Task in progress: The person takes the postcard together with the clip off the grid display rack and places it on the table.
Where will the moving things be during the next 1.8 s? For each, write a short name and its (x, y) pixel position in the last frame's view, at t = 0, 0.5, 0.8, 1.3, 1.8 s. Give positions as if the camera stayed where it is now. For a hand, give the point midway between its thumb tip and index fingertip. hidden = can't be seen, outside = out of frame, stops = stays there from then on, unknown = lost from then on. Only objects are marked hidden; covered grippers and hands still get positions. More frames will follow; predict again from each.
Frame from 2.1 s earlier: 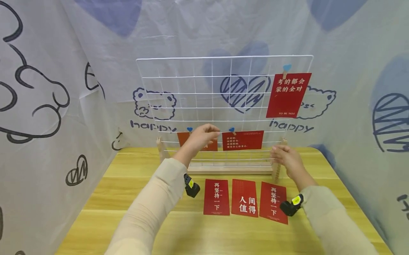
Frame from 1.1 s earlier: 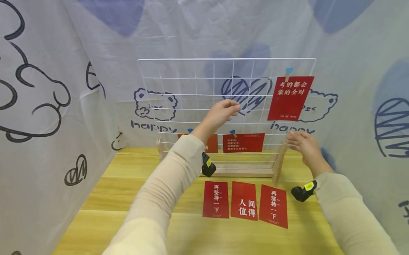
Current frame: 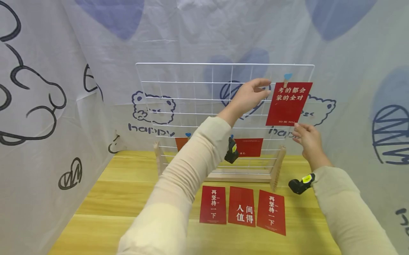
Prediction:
left hand: (266, 89) (274, 84) (277, 81) (282, 79) unknown

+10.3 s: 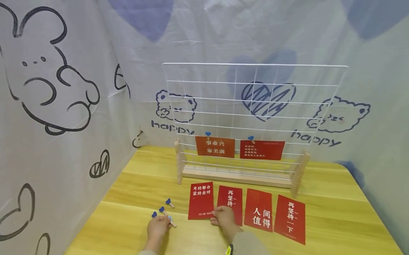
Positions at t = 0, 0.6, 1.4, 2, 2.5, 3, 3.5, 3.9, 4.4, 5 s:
left hand: (170, 213) (169, 216) (166, 216) (167, 208) (172, 198) (179, 185) (190, 170) (195, 153) (198, 140) (203, 131)
right hand: (212, 207) (213, 209) (214, 208) (219, 203) (224, 197) (229, 187) (234, 174) (236, 167) (235, 159) (233, 154)

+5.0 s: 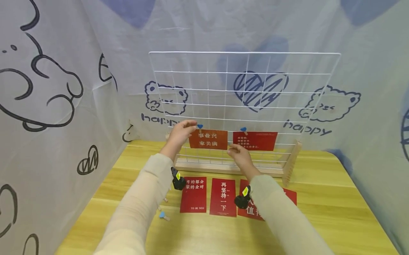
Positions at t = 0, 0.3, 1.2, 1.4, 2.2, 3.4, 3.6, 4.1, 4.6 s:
orange postcard reading 事业兴 家美满: (208, 140) (208, 140) (209, 139) (209, 140) (209, 141) (208, 154) (208, 154) (210, 156) (209, 161)
wooden clip with blue heart: (200, 128) (200, 128) (201, 127) (201, 126) (201, 127) (199, 129) (199, 130) (197, 130) (189, 140)
left hand: (196, 124) (198, 123) (201, 123) (201, 123) (202, 124) (200, 126) (199, 126) (198, 126) (188, 136)
right hand: (226, 146) (226, 145) (224, 143) (224, 143) (223, 144) (223, 147) (223, 148) (226, 151) (226, 157)

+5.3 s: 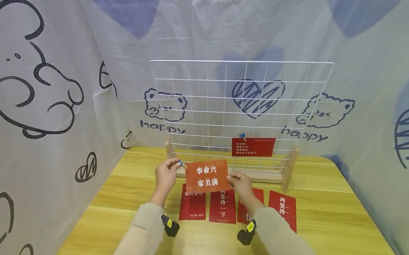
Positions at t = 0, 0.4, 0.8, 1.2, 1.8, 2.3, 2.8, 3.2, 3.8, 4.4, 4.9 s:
orange postcard reading 事业兴 家美满: (208, 176) (210, 185) (210, 195) (211, 204) (212, 219) (214, 233) (214, 239) (214, 243) stops
wooden clip with blue heart: (181, 164) (177, 176) (174, 185) (170, 196) (161, 214) (153, 227) (155, 231) (156, 232) (159, 231) stops
left hand: (180, 160) (176, 170) (174, 179) (170, 190) (162, 206) (155, 219) (155, 223) (156, 225) (158, 226) (157, 225) (158, 217)
right hand: (225, 174) (228, 183) (228, 191) (229, 200) (230, 215) (230, 227) (231, 235) (232, 239) (233, 240) (235, 240) (235, 234)

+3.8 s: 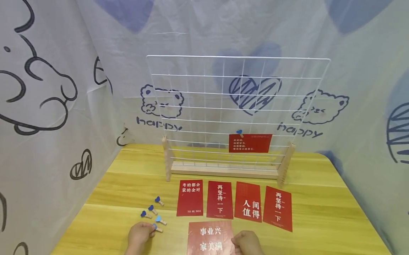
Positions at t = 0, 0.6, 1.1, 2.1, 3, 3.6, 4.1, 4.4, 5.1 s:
left hand: (155, 223) (154, 222) (155, 214) (186, 182) (211, 156) (222, 140) (231, 132) (236, 131) (239, 130)
right hand: (230, 235) (232, 235) (232, 229) (243, 198) (255, 171) (261, 156) (265, 150) (268, 148) (266, 145)

